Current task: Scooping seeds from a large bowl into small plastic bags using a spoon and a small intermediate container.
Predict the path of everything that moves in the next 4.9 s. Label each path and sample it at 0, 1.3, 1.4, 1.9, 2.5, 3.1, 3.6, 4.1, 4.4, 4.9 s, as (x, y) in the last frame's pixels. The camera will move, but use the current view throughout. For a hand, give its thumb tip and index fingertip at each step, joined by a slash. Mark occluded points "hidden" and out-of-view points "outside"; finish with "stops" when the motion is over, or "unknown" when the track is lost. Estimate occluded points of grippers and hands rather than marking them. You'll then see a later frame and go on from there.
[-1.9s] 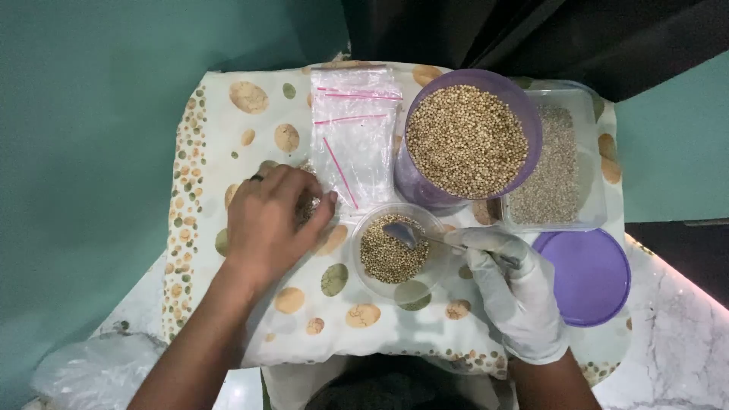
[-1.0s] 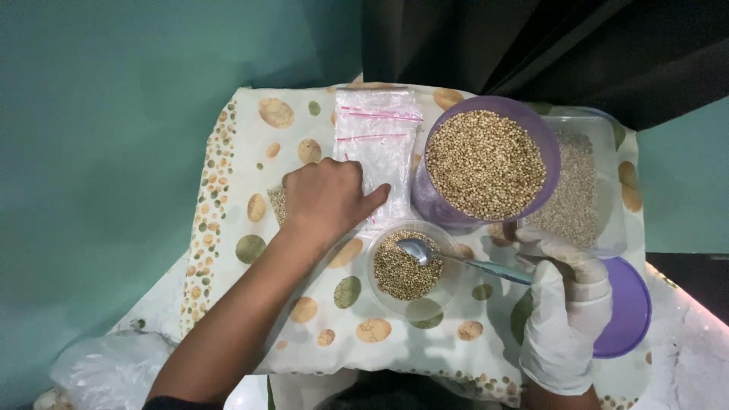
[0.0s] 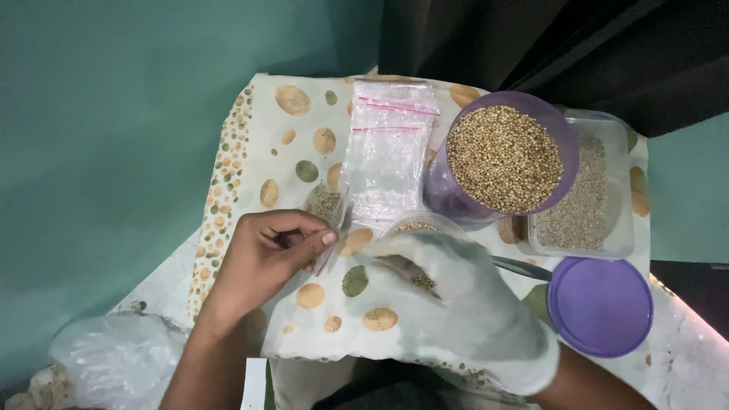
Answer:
metal spoon: (501, 264) (501, 264) (501, 264) (501, 264) (501, 264) (501, 264) (501, 264) (479, 253) (477, 262) (483, 276)
small clear zip bag with seeds: (327, 219) (316, 236) (320, 238) (337, 258) (336, 256) (337, 268) (355, 258) (367, 254) (360, 249) (363, 248)
left hand: (334, 240)/(337, 237) (265, 230)/(265, 256) (273, 242)/(278, 261) (361, 311)/(354, 209) (354, 281)/(352, 221) (367, 306)/(358, 225) (374, 287)/(362, 219) (376, 301)/(375, 209) (376, 289)/(366, 207) (376, 287)/(373, 206)
right hand: (373, 277)/(367, 250) (362, 231)/(380, 241) (359, 236)/(358, 242) (372, 252)/(377, 261) (362, 263)/(366, 258) (348, 288)/(348, 257) (456, 335)/(457, 309) (512, 274)/(503, 261) (495, 278)/(496, 253) (511, 285)/(509, 286)

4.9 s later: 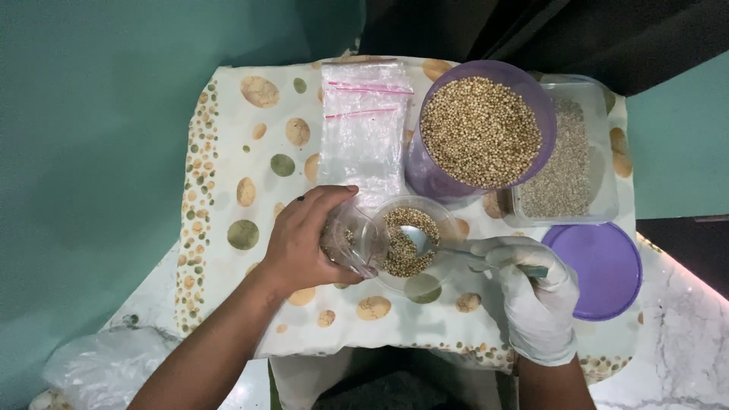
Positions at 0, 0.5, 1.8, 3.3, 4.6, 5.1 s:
metal spoon: (469, 255) (488, 256) (484, 242) (489, 252) (476, 244) (481, 244)
left hand: (366, 277)/(354, 195) (364, 282)/(352, 199) (369, 271)/(358, 199) (370, 262)/(354, 195) stops
right hand: (500, 260)/(498, 262) (535, 265)/(531, 264) (499, 283)/(485, 265) (545, 272)/(523, 261) (509, 291)/(494, 273) (519, 291)/(489, 270)

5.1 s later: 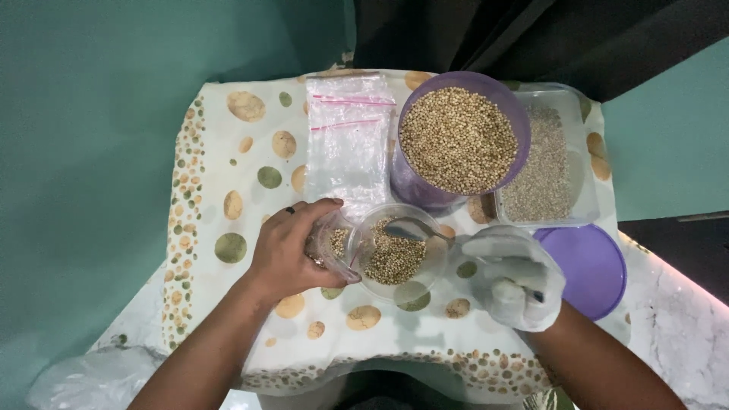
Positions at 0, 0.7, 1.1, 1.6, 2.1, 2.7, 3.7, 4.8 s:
metal spoon: (460, 246) (445, 246) (437, 264) (462, 247) (475, 251) (465, 245) (444, 236) (456, 246)
left hand: (356, 272)/(338, 207) (355, 270)/(338, 207) (356, 268)/(337, 206) (354, 271)/(339, 208) (356, 269)/(339, 207) (348, 284)/(317, 203) (356, 285)/(334, 221) (355, 279)/(325, 216)
right hand: (501, 292)/(474, 273) (465, 262)/(453, 253) (447, 271)/(444, 266) (498, 250)/(482, 254) (505, 271)/(489, 262) (505, 299)/(494, 282) (451, 248)/(450, 227) (490, 237)/(483, 236)

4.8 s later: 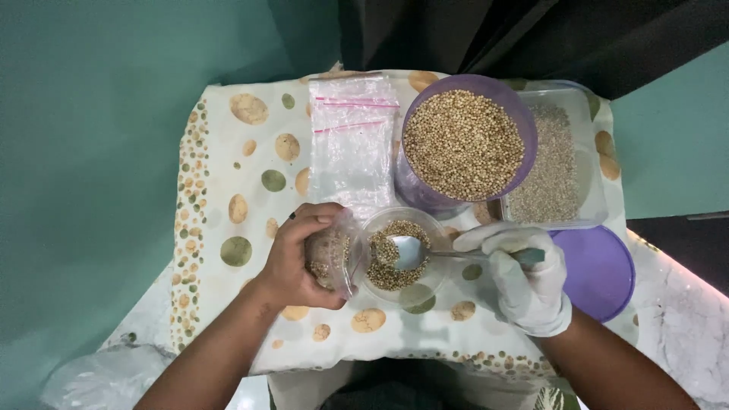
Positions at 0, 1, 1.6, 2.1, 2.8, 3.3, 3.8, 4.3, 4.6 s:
metal spoon: (460, 254) (475, 265) (459, 246) (449, 237) (435, 276) (452, 264) (464, 265) (428, 260) (469, 254)
left hand: (358, 285)/(328, 224) (361, 274)/(329, 219) (363, 273)/(329, 218) (368, 288)/(336, 222) (364, 284)/(336, 218) (362, 274)/(332, 215) (361, 269)/(329, 212) (360, 268)/(331, 214) (359, 276)/(329, 212)
right hand: (495, 245)/(487, 244) (496, 286)/(494, 268) (500, 296)/(487, 276) (477, 282)/(467, 265) (451, 284)/(451, 272) (483, 276)/(480, 267) (503, 299)/(497, 286) (445, 305)/(441, 288) (510, 298)/(504, 286)

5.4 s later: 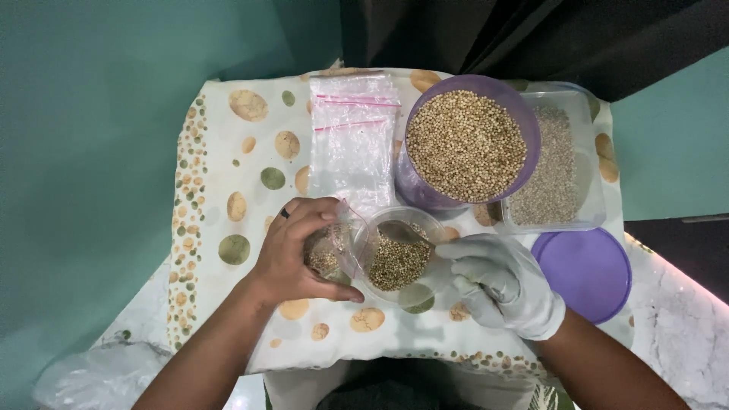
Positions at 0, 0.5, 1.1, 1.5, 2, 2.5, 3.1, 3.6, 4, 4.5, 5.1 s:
metal spoon: (439, 249) (433, 274) (440, 290) (463, 272) (482, 273) (429, 263) (468, 253) (438, 254) (432, 285) (447, 272) (478, 268)
left hand: (366, 292)/(334, 217) (362, 298)/(337, 218) (361, 303)/(336, 218) (354, 281)/(327, 211) (358, 282)/(330, 212) (360, 288)/(336, 216) (362, 269)/(329, 216) (363, 275)/(328, 215) (367, 286)/(336, 215) (361, 284)/(331, 214) (363, 269)/(330, 211)
right hand: (453, 279)/(452, 266) (448, 304)/(450, 297) (461, 309)/(461, 302) (496, 289)/(490, 280) (518, 292)/(504, 287) (451, 306)/(459, 289) (497, 301)/(490, 285) (453, 288)/(446, 271) (446, 303)/(444, 294) (467, 284)/(472, 278) (513, 279)/(508, 284)

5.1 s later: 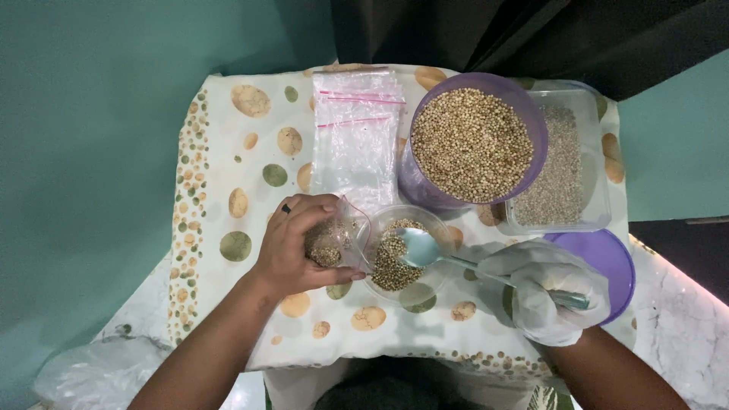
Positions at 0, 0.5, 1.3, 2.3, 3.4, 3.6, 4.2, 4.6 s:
metal spoon: (482, 269) (431, 261) (460, 244) (435, 299) (477, 277) (457, 269) (460, 258) (453, 255)
small clear zip bag with seeds: (336, 239) (335, 242) (337, 240) (338, 239) (336, 237) (337, 237) (308, 232) (314, 243)
left hand: (365, 269)/(333, 210) (366, 281)/(336, 211) (362, 273)/(333, 213) (362, 270)/(334, 212) (360, 265)/(331, 209) (359, 264)/(331, 208) (320, 261)/(286, 213) (330, 275)/(301, 246)
right hand: (517, 281)/(512, 285) (447, 303)/(463, 296) (493, 287)/(484, 280) (450, 327)/(452, 310) (485, 303)/(503, 305) (477, 303)/(479, 287) (491, 282)/(491, 280) (474, 272)/(479, 262)

